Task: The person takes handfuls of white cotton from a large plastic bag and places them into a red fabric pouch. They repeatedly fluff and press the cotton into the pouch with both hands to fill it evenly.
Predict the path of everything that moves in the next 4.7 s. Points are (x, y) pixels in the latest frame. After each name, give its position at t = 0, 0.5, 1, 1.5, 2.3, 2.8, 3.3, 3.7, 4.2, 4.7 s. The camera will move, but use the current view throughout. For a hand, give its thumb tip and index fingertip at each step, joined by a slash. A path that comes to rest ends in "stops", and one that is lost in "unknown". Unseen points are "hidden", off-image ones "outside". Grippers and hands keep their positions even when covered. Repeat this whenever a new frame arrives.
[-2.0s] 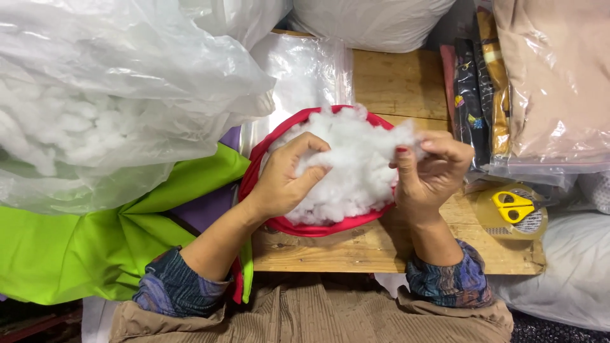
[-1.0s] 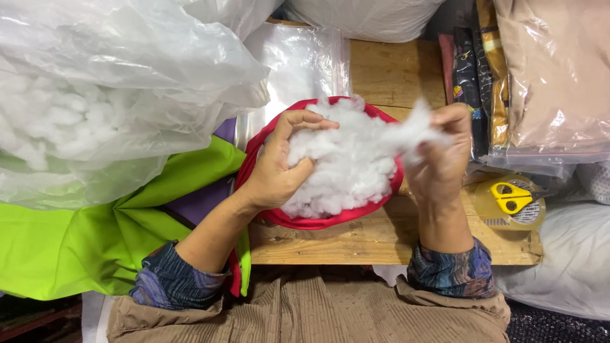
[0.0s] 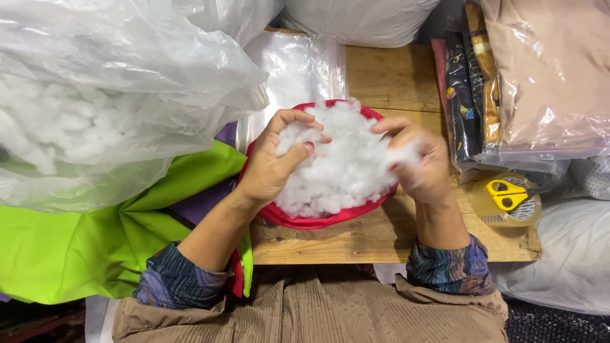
white cotton clump: (396, 156) (327, 172) (413, 142) (333, 165) (321, 154) (407, 148) (333, 171) (402, 142) (335, 161) (391, 157)
left hand: (312, 145)/(311, 120) (326, 168)/(327, 134) (321, 161)/(327, 134) (325, 165)/(330, 136) (317, 155)/(314, 141) (307, 136)/(299, 135) (337, 172)/(335, 162) (317, 157)/(326, 138) (319, 173)/(331, 123) (314, 161)/(326, 119)
right hand: (391, 162)/(393, 154) (330, 177)/(334, 172) (410, 140)/(423, 133) (340, 173)/(336, 159) (336, 180)/(330, 171) (416, 155)/(411, 139) (348, 175)/(337, 154) (411, 142)/(411, 136) (341, 177)/(341, 154) (386, 160)/(386, 151)

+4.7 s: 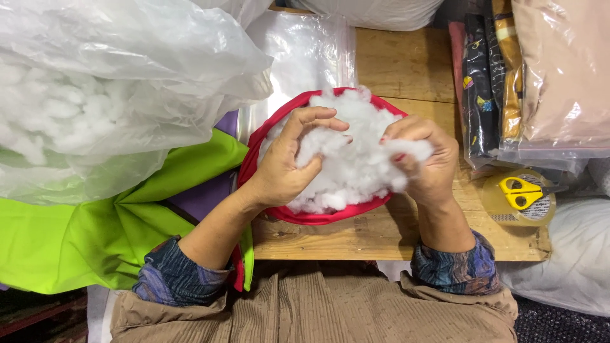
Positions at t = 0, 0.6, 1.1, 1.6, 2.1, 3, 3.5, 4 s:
white cotton clump: (402, 152) (399, 153) (340, 164) (395, 149) (345, 169) (367, 168) (442, 165) (335, 162)
left hand: (319, 155)/(333, 110) (327, 153)/(336, 117) (333, 156)/(332, 146) (322, 154)/(325, 127) (333, 161)/(329, 143) (327, 157)/(348, 130) (319, 134)/(323, 126) (327, 145)/(329, 146)
right hand: (396, 156)/(396, 146) (380, 152)/(382, 150) (337, 169)/(340, 148) (380, 142)/(385, 140) (338, 174)/(345, 153) (370, 182)/(362, 175) (437, 181)/(442, 162) (342, 172)/(327, 162)

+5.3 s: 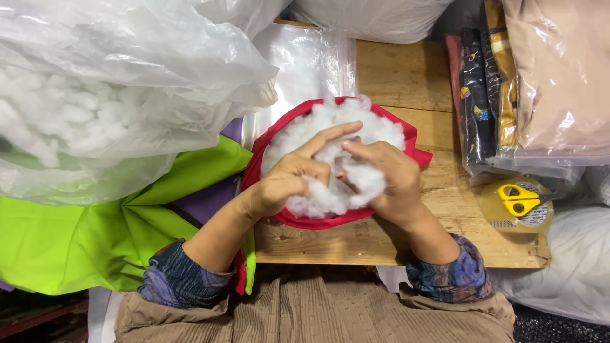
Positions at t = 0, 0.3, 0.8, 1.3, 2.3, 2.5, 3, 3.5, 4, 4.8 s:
white cotton clump: (349, 179) (360, 175) (415, 166) (365, 173) (458, 125) (384, 130) (347, 158) (343, 158) (339, 162) (351, 159)
left hand: (310, 194)/(322, 203) (322, 183)/(334, 190) (330, 152)/(321, 132) (343, 175)/(349, 164) (295, 118)/(300, 109) (311, 142)/(322, 130) (323, 178)/(326, 157) (327, 164)/(331, 150) (323, 172)/(320, 166) (349, 177)/(341, 160)
right hand: (333, 176)/(341, 144) (354, 168)/(355, 160) (395, 171)/(401, 156) (342, 173)/(350, 145) (451, 110)/(460, 105) (365, 134)/(383, 110) (327, 186)/(324, 156) (331, 184)/(339, 141) (337, 137)/(340, 117) (393, 135)/(376, 103)

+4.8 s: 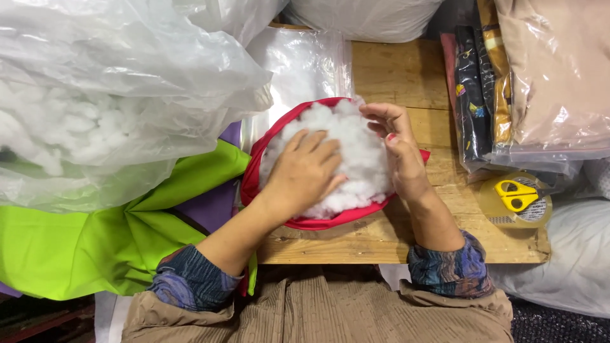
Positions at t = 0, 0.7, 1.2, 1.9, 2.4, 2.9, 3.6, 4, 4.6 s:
white cotton clump: (348, 160) (349, 155) (351, 150) (355, 152) (428, 129) (345, 158) (342, 165) (342, 162) (401, 129)
left hand: (347, 178)/(339, 161) (335, 160)/(325, 163) (345, 181)/(333, 142) (325, 158)/(320, 147) (314, 142)/(302, 134) (337, 175)/(335, 126) (335, 163)/(339, 160) (337, 166)/(342, 162) (309, 138)/(308, 125)
right hand: (388, 135)/(371, 104) (373, 147)/(373, 131) (362, 156)/(368, 139) (389, 149)/(399, 144) (447, 128)/(453, 122) (361, 158)/(360, 154) (350, 166)/(352, 158) (350, 167)/(349, 163) (412, 129)/(422, 119)

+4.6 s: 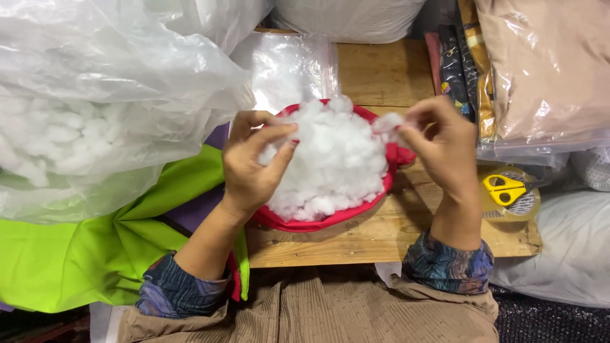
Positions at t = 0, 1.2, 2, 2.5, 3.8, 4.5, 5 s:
white cotton clump: (387, 128) (333, 162) (331, 164) (331, 164) (321, 159) (333, 161) (331, 154)
left hand: (294, 140)/(292, 127) (307, 219)/(323, 179) (327, 173)/(313, 166) (316, 204)/(313, 162) (337, 178)/(336, 141) (328, 183)/(327, 168) (331, 182)/(341, 158)
right hand: (398, 127)/(407, 118) (363, 135)/(371, 119) (363, 148)/(353, 137) (360, 180)/(346, 154) (333, 184)/(328, 136) (382, 130)/(380, 121) (373, 143)/(354, 125)

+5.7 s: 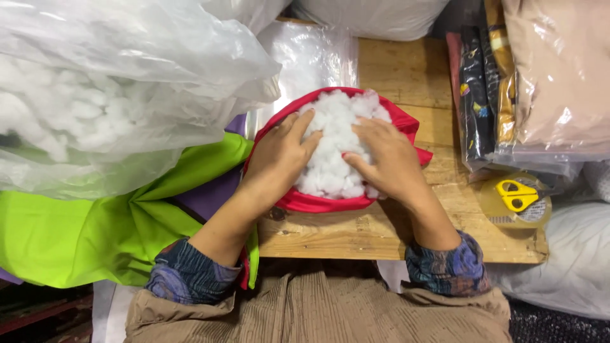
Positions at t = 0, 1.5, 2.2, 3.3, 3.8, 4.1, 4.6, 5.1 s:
white cotton clump: (335, 147) (332, 144) (294, 188) stops
large handful of white cotton: hidden hidden hidden (54, 88) (114, 91) (170, 103) (318, 103) (323, 101)
left hand: (306, 159)/(317, 131) (319, 163)/(322, 141) (81, 156)/(20, 132) (44, 115)/(53, 82) (73, 95)/(90, 98) (149, 104)/(92, 72) (347, 163)/(312, 145) (311, 126)/(307, 101)
right hand: (345, 158)/(351, 129) (335, 175)/(331, 147) (126, 201)/(85, 177) (108, 126)/(35, 93) (161, 117)/(151, 120) (175, 139)/(192, 123) (317, 101)/(331, 52) (329, 126)/(339, 111)

